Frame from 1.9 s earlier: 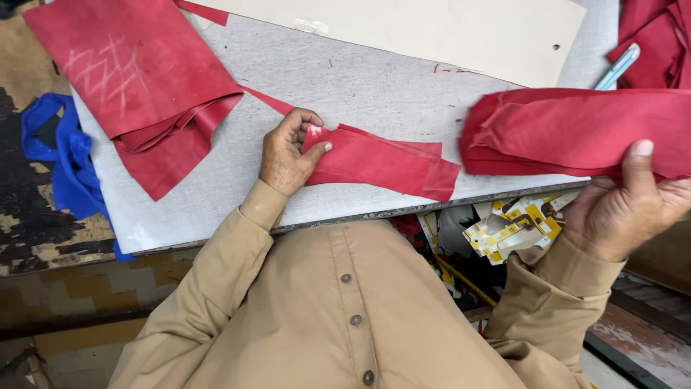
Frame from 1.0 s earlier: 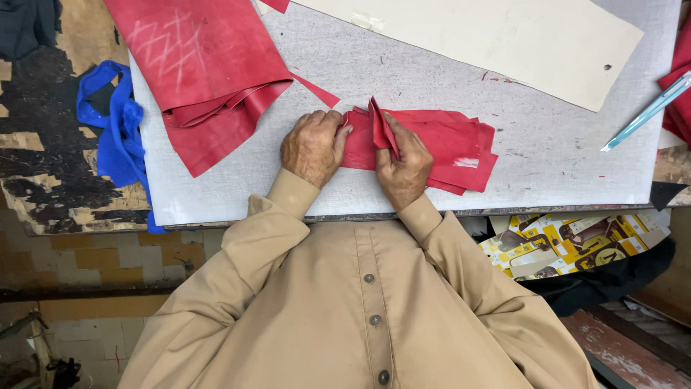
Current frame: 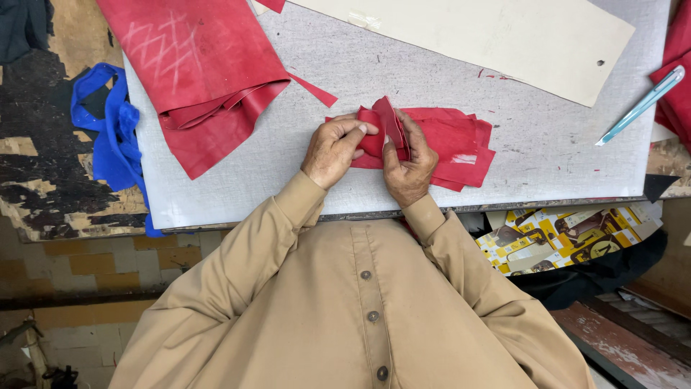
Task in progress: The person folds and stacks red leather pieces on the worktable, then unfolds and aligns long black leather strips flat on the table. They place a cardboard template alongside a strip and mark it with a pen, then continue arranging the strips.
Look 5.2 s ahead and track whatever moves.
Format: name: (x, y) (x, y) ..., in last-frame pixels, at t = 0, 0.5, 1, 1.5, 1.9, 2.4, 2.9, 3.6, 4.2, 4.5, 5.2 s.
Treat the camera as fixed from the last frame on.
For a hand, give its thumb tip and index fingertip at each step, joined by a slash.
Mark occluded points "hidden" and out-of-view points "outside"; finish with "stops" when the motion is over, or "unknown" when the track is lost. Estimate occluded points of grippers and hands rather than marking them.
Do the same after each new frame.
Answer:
stack of red leather pieces: (426, 143) (430, 143) (608, 155) (473, 148) (445, 146) outside (425, 143) (667, 164) outside stops
small triangular red leather scrap: (315, 92) (315, 92) (315, 92) (315, 92) (315, 92) (315, 92) (315, 92) (315, 92) (293, 63) (319, 101) (350, 84)
left hand: (362, 126)/(374, 130) (353, 139)/(354, 124) (350, 134)/(341, 115) (372, 138)/(372, 138) (366, 133)/(378, 130) (365, 149)/(353, 129) (364, 158)/(382, 158) (391, 113)/(360, 74) (299, 101)/(291, 83) (305, 95)/(303, 95) (354, 90)/(340, 88)
right hand: (388, 139)/(399, 111) (379, 140)/(398, 113) (684, 160)/outside (482, 138)/(502, 116) (398, 141)/(406, 121) outside (394, 177)/(395, 150) outside outside (523, 12)/outside outside

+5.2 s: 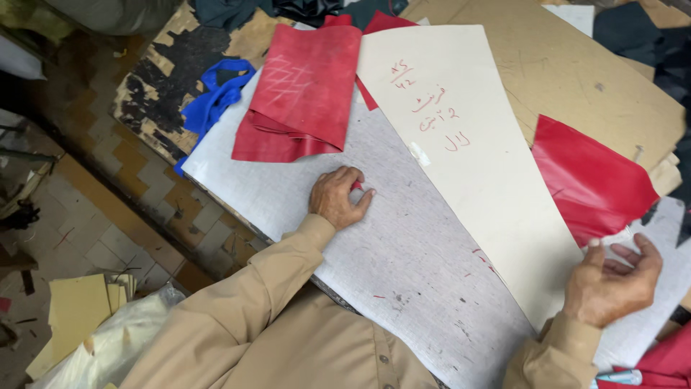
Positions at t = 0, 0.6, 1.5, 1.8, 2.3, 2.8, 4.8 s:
folded red leather with chalk marks: (302, 95) (302, 95) (349, 101) (301, 104) (392, 4) (463, 1) (424, 19)
small triangular red leather scrap: (357, 186) (368, 201) stops
left hand: (371, 192)/(360, 183) (297, 112)/(253, 100) (323, 95)/(335, 92) (288, 101)/(291, 76) outside outside (420, 5)/outside
right hand: (584, 246)/(625, 237) (439, 251)/(463, 240) (455, 257)/(477, 249) (455, 259)/(478, 251) (455, 268)/(477, 260) (453, 273)/(475, 267) (442, 257)/(465, 250)

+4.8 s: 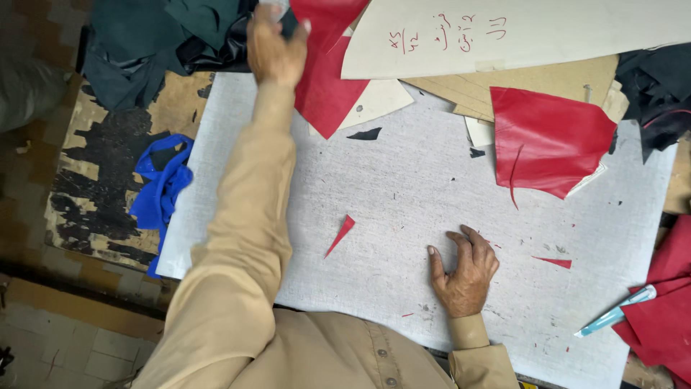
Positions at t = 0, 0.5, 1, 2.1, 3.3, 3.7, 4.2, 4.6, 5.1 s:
red leather panel with card backing: (329, 92) (363, 100) (356, 109) (416, 53) stops
bundle of green-black leather strips: (167, 43) (167, 43) (167, 43) (167, 43) (167, 43) (184, 13) (220, 27) (233, 22) (251, 35)
left hand: (314, 10)/outside (344, 144)/(353, 110) (338, 112)/(333, 95) (384, 320)/(395, 298) unknown
right hand: (431, 249)/(450, 235) (431, 247)/(450, 235) (428, 249)/(448, 235) (437, 245)/(455, 233) (471, 244)/(489, 239) (470, 245)/(488, 240) (465, 250)/(480, 245) stops

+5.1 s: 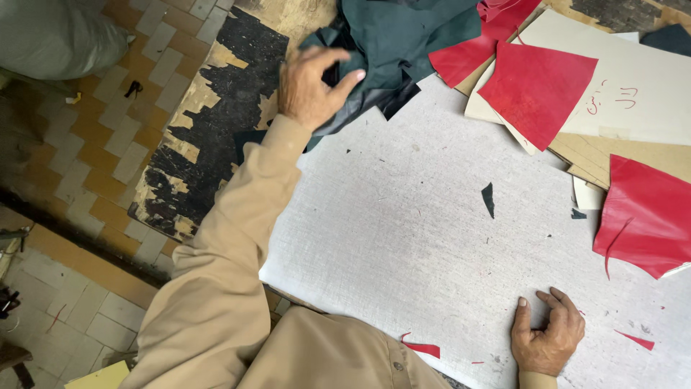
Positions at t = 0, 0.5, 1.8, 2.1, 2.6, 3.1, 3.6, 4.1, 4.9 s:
bundle of green-black leather strips: (383, 54) (372, 74) (372, 139) (362, 151) (348, 135) (339, 145) (355, 160) (435, 224) (435, 224)
long black leather strip with green back: hidden hidden (423, 213) (420, 261) (499, 249) (472, 250) (547, 268) (619, 329) (535, 294)
left hand: (369, 91)/(352, 59) (411, 106)/(419, 95) (463, 273)/(481, 269) (456, 318)/(479, 325) (417, 269)/(426, 248) (426, 225)/(387, 171) (318, 125)/(311, 107) (479, 271)/(520, 245) (408, 251)/(412, 223)
right hand: (522, 302)/(539, 301) (519, 299)/(535, 296) (520, 293)/(537, 285) (476, 288)/(493, 261) (601, 290)/(574, 286) (556, 332)/(566, 318) outside/(674, 355) outside (610, 345)/(626, 332)

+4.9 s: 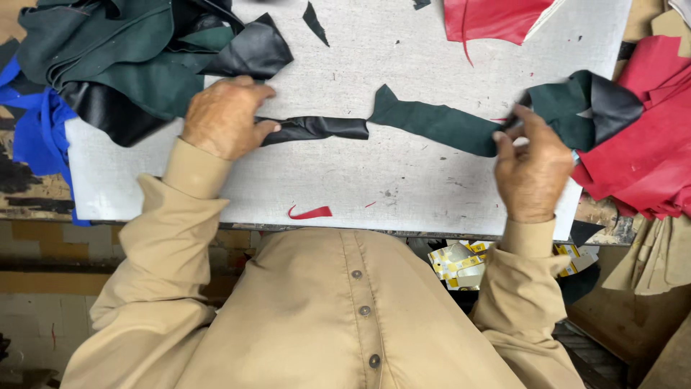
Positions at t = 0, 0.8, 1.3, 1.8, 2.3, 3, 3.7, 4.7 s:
long black leather strip with green back: (416, 119) (370, 146) (468, 128) (349, 178) (319, 167) (272, 158) (327, 145) (334, 145)
left hand: (281, 130)/(273, 97) (349, 152)/(344, 143) (350, 206)/(352, 97) (156, 100)/(167, 79) (147, 171)/(152, 156) (37, 167)/(56, 140) (117, 145)/(111, 149) (111, 143)/(104, 139)
right hand: (497, 138)/(506, 118) (388, 152)/(392, 145) (355, 211)/(363, 181) (564, 248)/(546, 219) (535, 163)/(523, 151) (492, 142)/(502, 142) (533, 132)/(538, 144) (415, 192)/(473, 137)

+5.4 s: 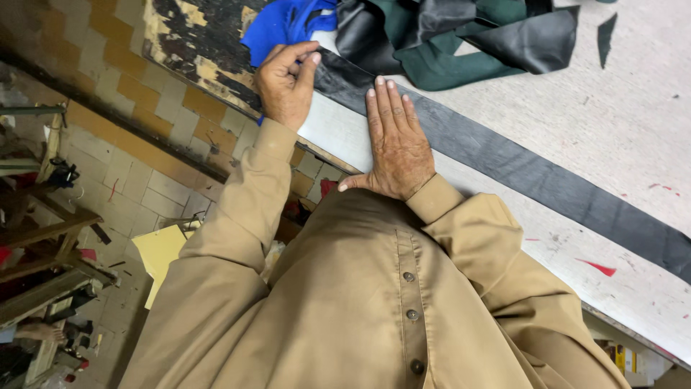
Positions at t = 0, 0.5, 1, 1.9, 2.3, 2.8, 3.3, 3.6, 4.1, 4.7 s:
bundle of green-black leather strips: (448, 38) (466, 43) (492, 19) stops
long black leather strip with green back: hidden hidden hidden (462, 77) (462, 77) (462, 77) (558, 102) (541, 179) (662, 196) (502, 142)
left hand: (318, 57)/(316, 43) (392, 53)/outside (359, 5)/outside (383, 121)/(309, 56) (420, 157)/(375, 81) (416, 127)/(359, 54) (538, 195)/(527, 176) (554, 313)/(566, 272) (472, 166)/(461, 159) (347, 96)/(337, 78)
right hand: (337, 194)/(376, 90) (314, 178)/(323, 90) (533, 233)/(617, 191) (557, 235)/(645, 208) (558, 234)/(644, 208) (561, 234)/(642, 206) (567, 227)/(636, 202) (516, 167)/(539, 142) outside outside

